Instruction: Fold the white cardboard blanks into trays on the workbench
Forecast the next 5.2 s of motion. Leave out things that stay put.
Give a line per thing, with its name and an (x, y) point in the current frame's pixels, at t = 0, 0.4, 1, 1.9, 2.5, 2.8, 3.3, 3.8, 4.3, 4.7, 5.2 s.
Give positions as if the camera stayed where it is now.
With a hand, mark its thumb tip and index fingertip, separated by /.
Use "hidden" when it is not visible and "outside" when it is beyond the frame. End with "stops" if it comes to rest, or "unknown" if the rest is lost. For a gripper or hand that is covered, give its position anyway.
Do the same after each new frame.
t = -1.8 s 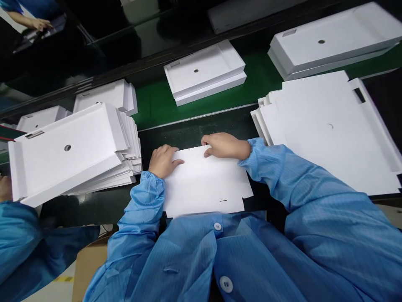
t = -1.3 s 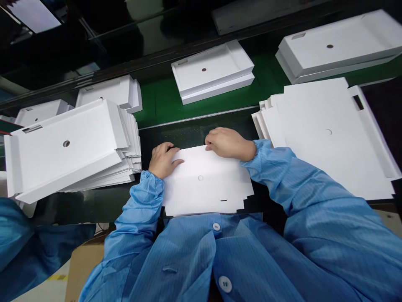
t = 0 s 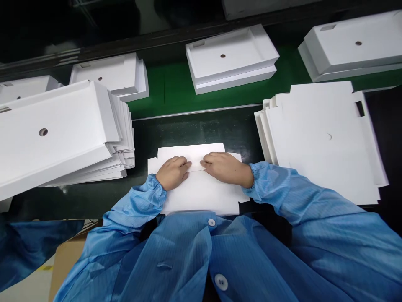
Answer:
left hand: (188, 170)/(190, 164) (183, 163)/(188, 158) (184, 161)/(183, 153) (184, 160)/(187, 155) (186, 159)/(188, 153) (185, 159)/(186, 154) (176, 163)/(179, 156) (175, 163)/(178, 155) (176, 164)/(179, 157) (176, 164)/(179, 157) (177, 163)/(177, 163)
right hand: (205, 167)/(205, 165) (204, 159)/(201, 157) (203, 158)/(203, 155) (221, 156)/(221, 158) (219, 157)/(220, 159) (220, 155)/(218, 154) (224, 159)/(225, 159) (235, 159)/(235, 159) (237, 159)/(239, 161) (190, 167)/(186, 158) (185, 164)/(184, 162)

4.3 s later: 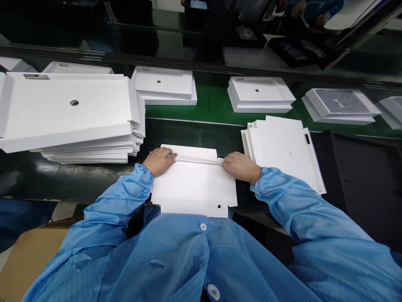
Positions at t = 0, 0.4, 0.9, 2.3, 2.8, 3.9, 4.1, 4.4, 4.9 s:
white cardboard tray blank: (193, 185) (191, 187) (191, 186) (196, 183) (196, 185) (207, 164) (203, 165) (192, 168) (185, 173)
left hand: (174, 161)/(177, 156) (174, 161)/(177, 156) (176, 160)/(174, 161) (168, 157)/(171, 158) (174, 160)/(174, 161) (171, 156)/(168, 141) (174, 142)/(175, 128) (181, 133)/(187, 122) (170, 143)/(176, 140)
right hand: (227, 165)/(228, 167) (187, 165)/(184, 157) (182, 162)/(181, 162) (218, 162)/(219, 161) (227, 162)/(226, 164) (227, 150)/(224, 148) (222, 157)/(219, 149) (213, 157)/(215, 160) (206, 150)/(204, 143)

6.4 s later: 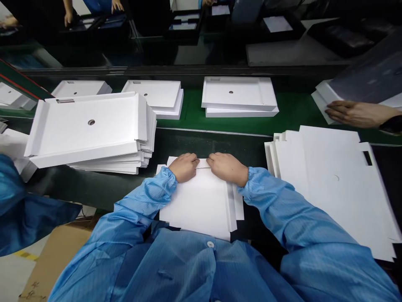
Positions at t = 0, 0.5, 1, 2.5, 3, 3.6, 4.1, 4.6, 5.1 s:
white cardboard tray blank: (199, 197) (200, 194) (198, 191) (201, 188) (201, 187) (203, 191) (201, 189) (196, 188) (192, 189)
left hand: (194, 168)/(197, 164) (194, 163)/(198, 163) (196, 158)/(196, 155) (197, 152)/(198, 153) (197, 152)/(197, 153) (193, 157)/(194, 154) (185, 154)/(190, 148) (180, 166)/(184, 155) (181, 166)/(187, 161)
right hand: (212, 165)/(212, 165) (213, 162)/(210, 164) (209, 159)/(206, 153) (213, 153)/(212, 155) (212, 154)/(209, 153) (219, 159)/(216, 158) (230, 159)/(225, 157) (238, 182)/(246, 187) (222, 168)/(218, 157)

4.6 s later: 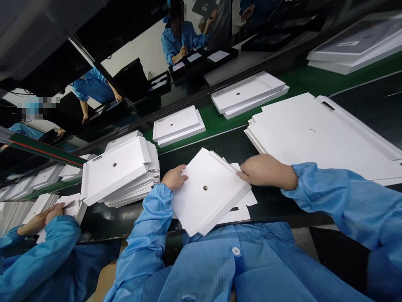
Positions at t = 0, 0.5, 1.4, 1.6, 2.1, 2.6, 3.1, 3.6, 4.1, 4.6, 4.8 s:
white cardboard tray blank: (207, 190) (204, 193) (208, 202) (209, 203) (210, 204) (208, 205) (208, 203) stops
left hand: (187, 177)/(188, 167) (188, 177)/(192, 171) (203, 194)/(203, 187) (202, 191)/(204, 189) (199, 183)/(203, 178) (200, 183)/(202, 176) (201, 182)/(201, 181) (195, 182)/(197, 181) (196, 182)/(197, 181) (198, 183)/(200, 178) (199, 183)/(200, 178)
right hand: (237, 170)/(248, 173) (221, 165)/(215, 158) (218, 187)/(217, 183) (217, 183)/(217, 184) (213, 178)/(211, 176) (213, 180)/(211, 176) (217, 177)/(219, 178) (219, 176)/(224, 175) (222, 174)/(224, 174) stops

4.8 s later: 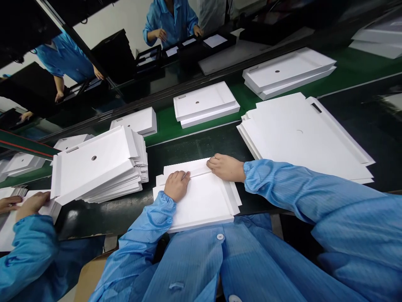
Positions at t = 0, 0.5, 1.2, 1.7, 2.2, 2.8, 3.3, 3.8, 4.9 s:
white cardboard tray blank: (195, 198) (195, 199) (203, 199) (209, 200) (209, 201) (211, 202) (211, 200) (212, 199) (209, 177)
left hand: (188, 178)/(190, 173) (189, 178)/(191, 175) (191, 179)/(190, 178) (182, 184)/(183, 180) (185, 185)/(185, 176) (186, 185)/(187, 178) (183, 184)/(187, 180) (183, 184)/(186, 183) (172, 168)/(169, 160)
right hand: (213, 170)/(215, 170) (215, 172)/(218, 173) (216, 171)/(217, 172) (198, 183)/(196, 175) (190, 185)/(189, 175) (191, 185)/(190, 179) (190, 184)/(190, 180) (191, 183)/(192, 183) (209, 147)/(209, 137)

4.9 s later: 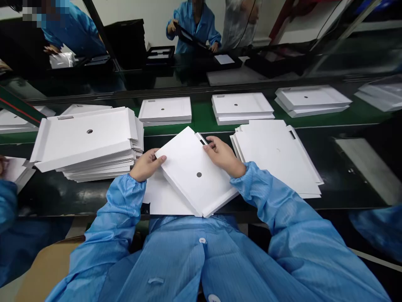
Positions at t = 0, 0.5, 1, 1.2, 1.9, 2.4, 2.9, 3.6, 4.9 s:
white cardboard tray blank: (199, 174) (188, 184) (187, 182) (187, 184) (188, 191) (189, 192) (188, 191) (189, 190) (188, 187)
left hand: (167, 158)/(164, 152) (175, 158)/(173, 149) (167, 160)/(169, 152) (168, 161)/(169, 156) (175, 172)/(176, 167) (179, 172)/(181, 164) (177, 165)/(181, 165) (181, 162)/(182, 155) (170, 160)/(173, 160)
right hand: (205, 146)/(206, 138) (202, 159)/(205, 149) (197, 157)/(196, 152) (198, 158)/(199, 154) (199, 163)/(196, 164) (193, 166)/(190, 164) (193, 162)/(191, 164) (190, 161)/(188, 156) (191, 156)/(191, 157)

